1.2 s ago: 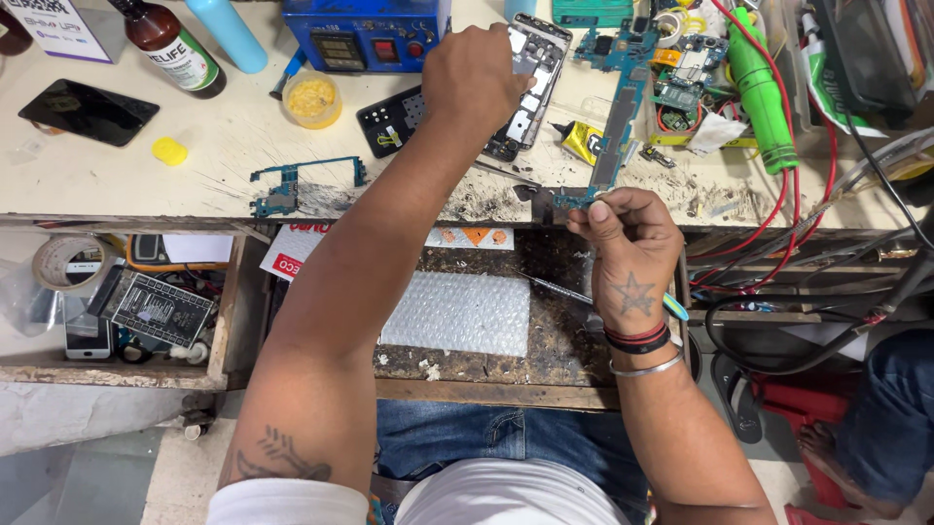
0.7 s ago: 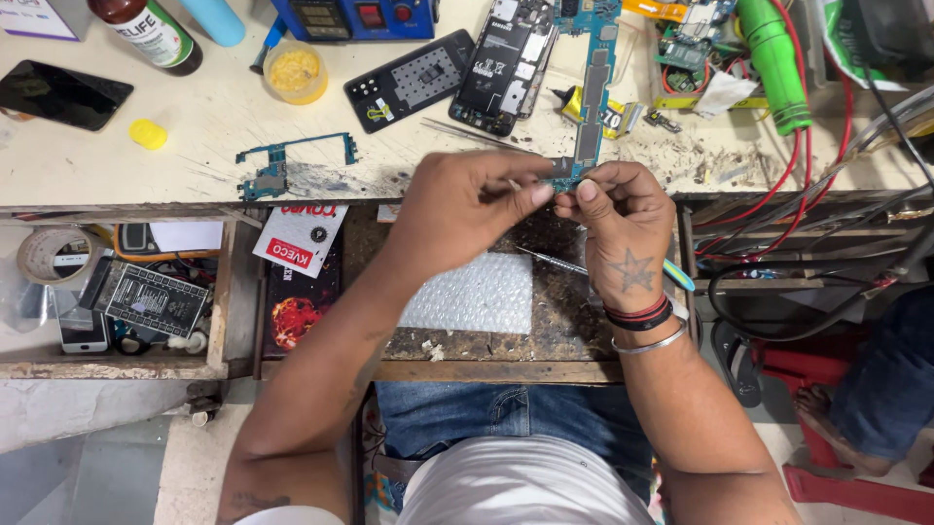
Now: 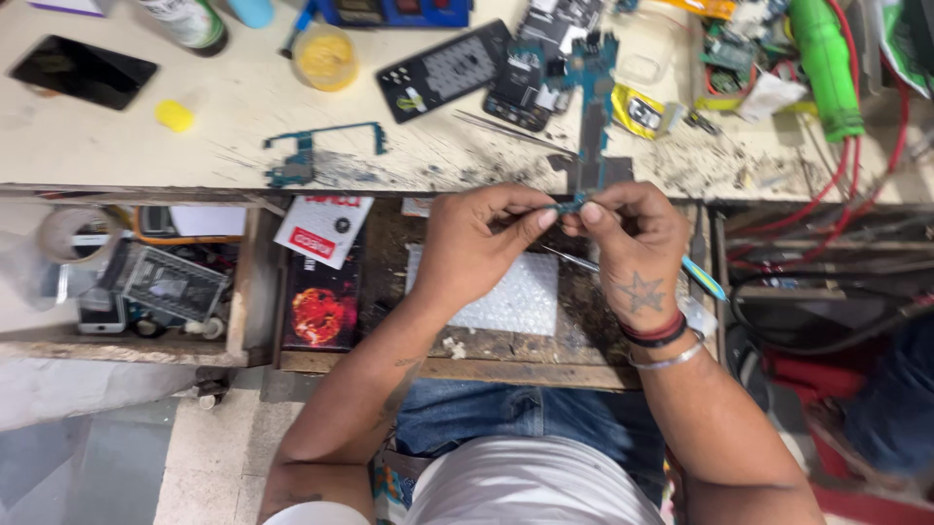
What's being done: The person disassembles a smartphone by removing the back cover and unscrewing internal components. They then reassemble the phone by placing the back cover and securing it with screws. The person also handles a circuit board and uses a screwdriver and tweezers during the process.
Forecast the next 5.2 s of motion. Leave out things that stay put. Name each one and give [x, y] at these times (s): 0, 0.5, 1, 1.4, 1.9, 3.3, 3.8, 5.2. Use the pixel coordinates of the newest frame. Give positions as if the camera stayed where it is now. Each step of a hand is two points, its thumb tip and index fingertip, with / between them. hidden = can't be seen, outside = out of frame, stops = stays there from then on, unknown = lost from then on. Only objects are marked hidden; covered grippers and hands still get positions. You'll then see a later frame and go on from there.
long blue phone motherboard: [590, 120] [571, 183] [447, 206] [454, 220] [455, 229] [489, 265] [484, 265] [479, 327]
left hand: [551, 213]/[550, 199] [554, 215]/[537, 173] [507, 215]/[515, 194] [514, 228]/[519, 207] [512, 233]/[517, 211] [527, 252]/[528, 220] [520, 254]/[520, 222] [478, 336]/[493, 304]
right hand: [590, 207]/[598, 204] [579, 202]/[592, 205] [570, 217]/[577, 210] [562, 224]/[561, 211] [562, 226]/[559, 215] [552, 237]/[558, 219] [552, 237]/[556, 222] [525, 329]/[508, 319]

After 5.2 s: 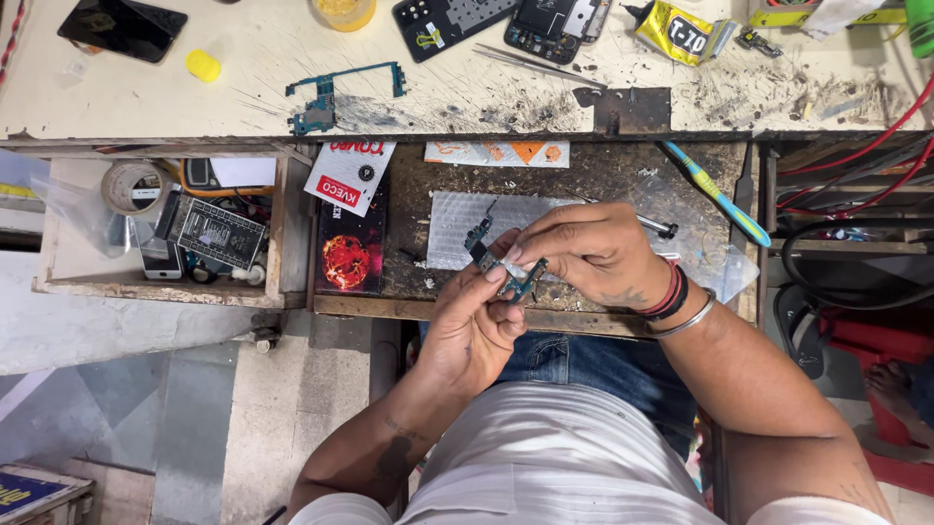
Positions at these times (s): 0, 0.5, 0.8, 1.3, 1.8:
long blue phone motherboard: [493, 262] [495, 261] [480, 265] [425, 266] [405, 264]
left hand: [493, 273]/[511, 243] [488, 272]/[502, 236] [475, 283]/[500, 250] [464, 300]/[470, 274] [454, 298]/[451, 269]
right hand: [537, 261]/[521, 252] [538, 266]/[525, 257] [541, 280]/[529, 279] [581, 317]/[538, 301] outside

